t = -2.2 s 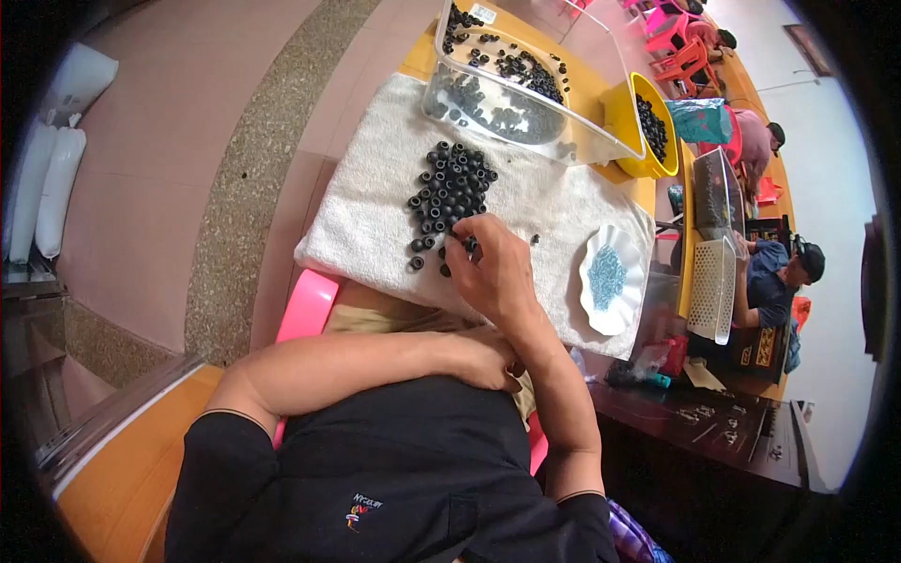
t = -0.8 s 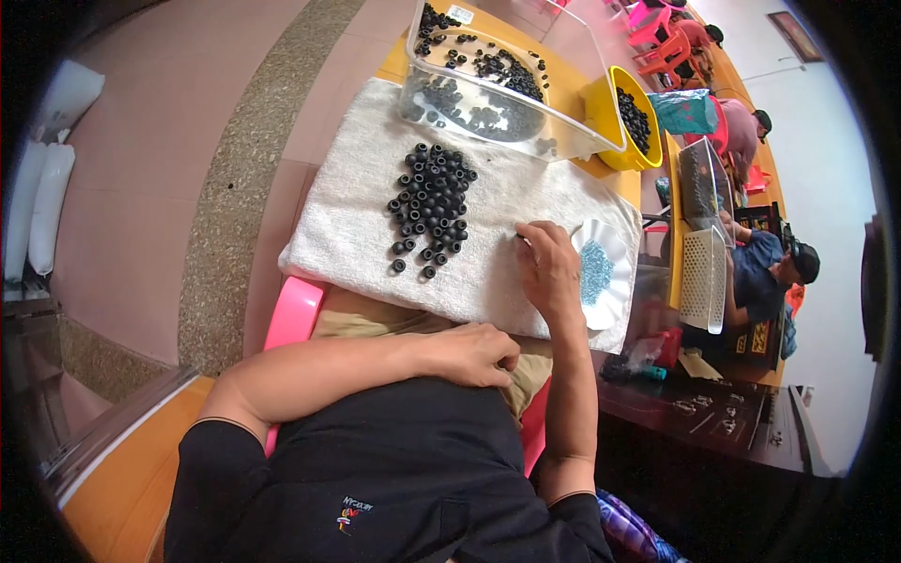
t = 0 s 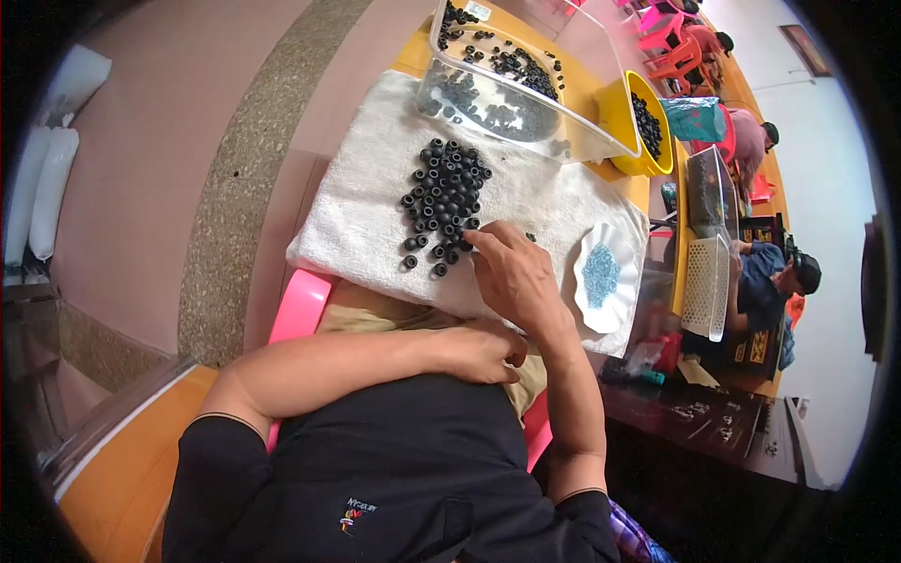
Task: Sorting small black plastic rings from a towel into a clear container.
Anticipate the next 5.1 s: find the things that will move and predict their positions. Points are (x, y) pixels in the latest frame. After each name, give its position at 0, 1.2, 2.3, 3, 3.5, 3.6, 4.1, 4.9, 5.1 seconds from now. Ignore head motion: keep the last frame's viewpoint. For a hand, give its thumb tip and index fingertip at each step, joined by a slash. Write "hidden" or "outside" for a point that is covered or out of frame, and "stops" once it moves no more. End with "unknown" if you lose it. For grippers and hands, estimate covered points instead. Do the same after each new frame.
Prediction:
pile of black plastic rings: (443, 200) (441, 196) (442, 190) (441, 188) (438, 182) (439, 185) (432, 194) (428, 200) (427, 201)
left hand: (511, 380)/(509, 365) (513, 384)/(518, 367) (520, 381)/(525, 369) (518, 382)/(519, 368) (518, 386)/(527, 364) (516, 387)/(527, 362) (513, 385)/(521, 366) (516, 383)/(513, 369) (516, 385)/(514, 369)
right hand: (484, 257)/(473, 237) (460, 253)/(440, 227) (451, 253)/(426, 226) (448, 252)/(423, 226) (440, 239)/(417, 213) (438, 245)/(414, 219) (453, 228)/(430, 204) (454, 213)/(436, 192) (449, 199)/(434, 180)

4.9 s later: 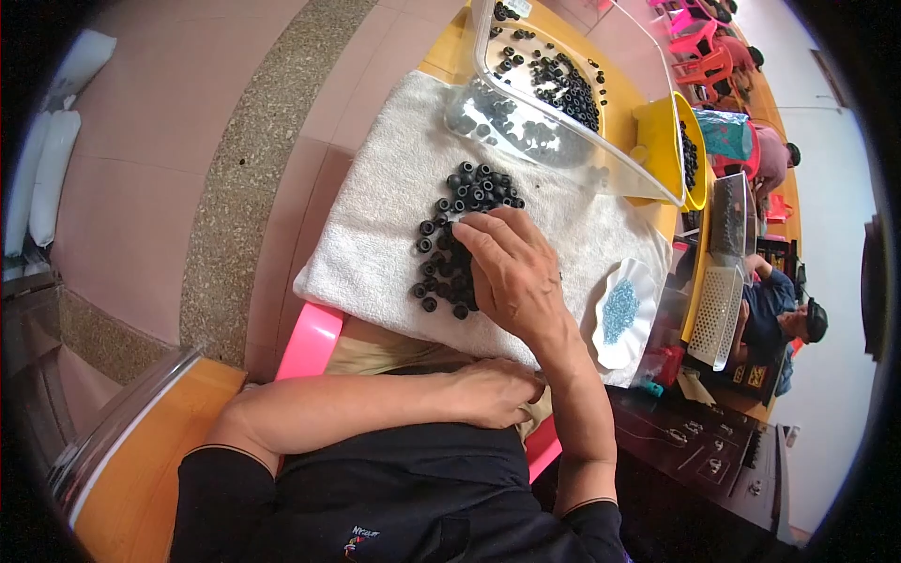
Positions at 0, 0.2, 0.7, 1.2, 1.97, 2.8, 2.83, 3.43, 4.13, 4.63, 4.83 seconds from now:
pile of black plastic rings: (455, 236) (454, 237) (451, 240) (455, 239) (462, 241) (460, 241) (460, 241) (473, 236) (473, 236) (480, 238) (483, 235)
left hand: (524, 417)/(522, 400) (523, 418)/(523, 400) (522, 416)/(526, 395) (523, 414)/(528, 395) (522, 415)/(527, 397) (522, 412)/(527, 396) (522, 412)/(527, 396) (525, 410)/(527, 396) (486, 349)/(506, 315) (472, 306)/(487, 227) (476, 296)/(486, 219)
right hand: (481, 249)/(464, 226) (477, 233)/(462, 211) (472, 226)/(462, 208) (488, 235)/(471, 217) (512, 238)/(495, 220) (508, 227)/(485, 202) (509, 226)/(486, 201) (544, 237)/(530, 222) (515, 324)/(516, 313) (503, 320)/(505, 312) (502, 320)/(504, 310)

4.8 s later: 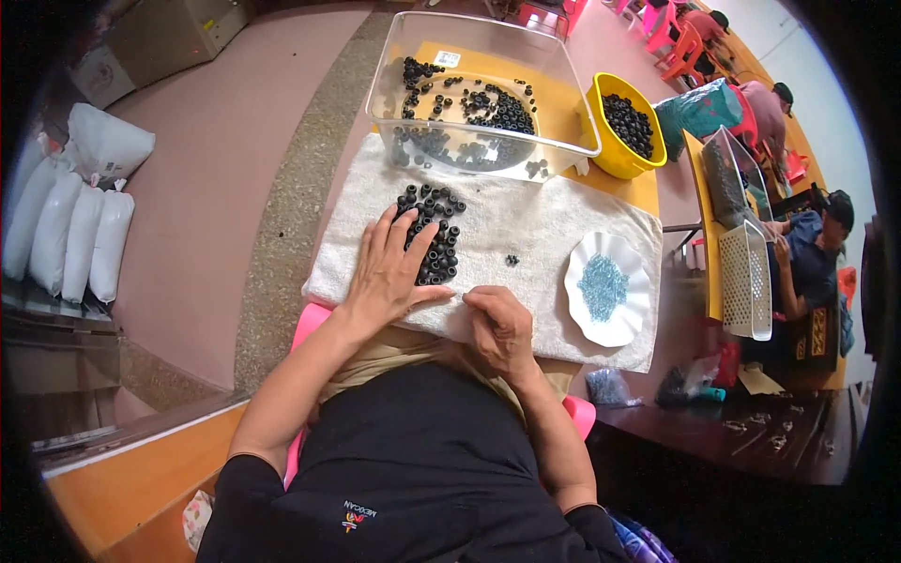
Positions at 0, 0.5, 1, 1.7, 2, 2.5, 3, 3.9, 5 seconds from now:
clear plastic container: (477, 99) (477, 99) (477, 99) (477, 99) (477, 99) (477, 99) (477, 99) (478, 54) (469, 71)
left hand: (447, 291)/(434, 224) (453, 269)/(436, 209) (450, 260)/(434, 207) (502, 269)/(507, 255) (509, 262)/(502, 253) (524, 241)/(521, 234) (459, 101)/(452, 68) (370, 75)/(365, 41) (354, 109)/(346, 72)
right hand: (475, 310)/(469, 296) (472, 313)/(467, 300) (474, 311)/(467, 299) (469, 317)/(461, 307) (468, 320)/(460, 310) (463, 323)/(457, 309) (466, 324)/(458, 311) (463, 326)/(454, 310) (468, 322)/(462, 308)

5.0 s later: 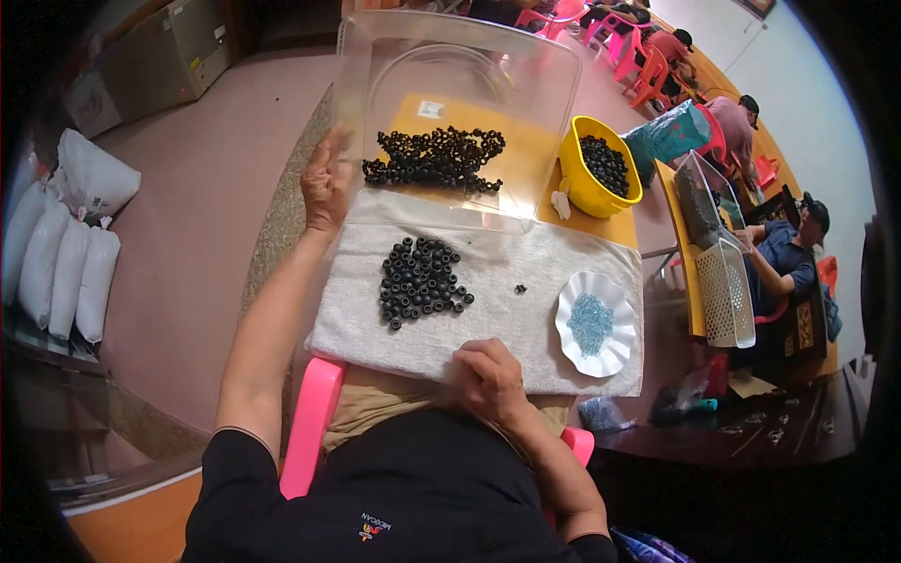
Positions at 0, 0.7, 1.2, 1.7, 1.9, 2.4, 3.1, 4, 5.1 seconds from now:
clear plastic container: (453, 121) (453, 117) (463, 126) (467, 131) (471, 131) stops
left hand: (347, 162)/(339, 125) (346, 185)/(347, 152) (356, 175)/(353, 145) (365, 174)/(362, 148) (365, 174)/(360, 147) (365, 173)/(364, 148) (368, 179)/(363, 154) (367, 179)/(367, 163) (369, 182)/(369, 169)
right hand: (466, 367)/(461, 354) (516, 191)/(522, 178) (529, 191)/(537, 179) (527, 196)/(540, 180) (540, 209)/(555, 209) (459, 206)/(459, 183) (449, 220)/(442, 209) (450, 227)/(437, 213) (445, 219)/(433, 211)

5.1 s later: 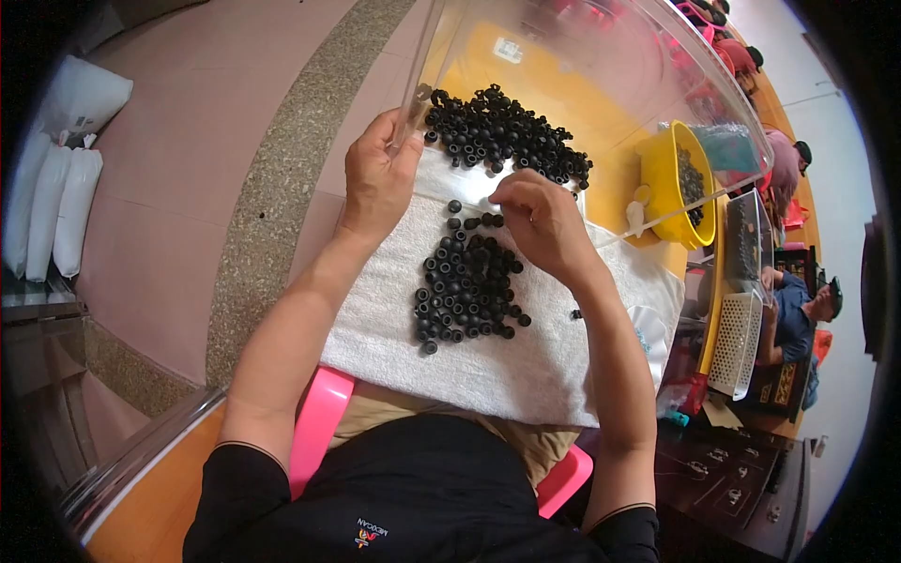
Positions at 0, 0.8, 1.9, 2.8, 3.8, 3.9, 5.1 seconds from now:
clear plastic container: (566, 99) (568, 94) (577, 121) (574, 117) (581, 106) stops
right hand: (509, 208)/(496, 194) (473, 174)/(466, 157) (587, 299)/(585, 289) (593, 306)/(592, 298) (585, 307)/(585, 301) (585, 306)/(585, 301) (525, 204)/(526, 185)

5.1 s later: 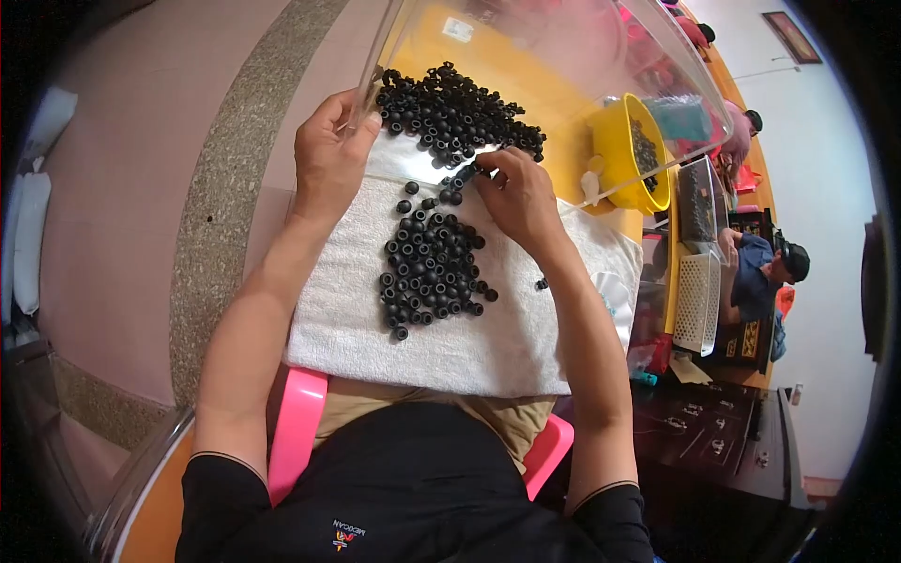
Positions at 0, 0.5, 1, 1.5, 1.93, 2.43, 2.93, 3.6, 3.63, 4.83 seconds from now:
right hand: (481, 180)/(480, 161) (460, 184)/(463, 167) (448, 180)/(442, 167) (534, 252)/(536, 241) (502, 183)/(489, 158) (486, 163)/(466, 139) (492, 155)/(471, 126) (457, 203)/(449, 185) (453, 205)/(449, 186) (444, 166)/(435, 157)

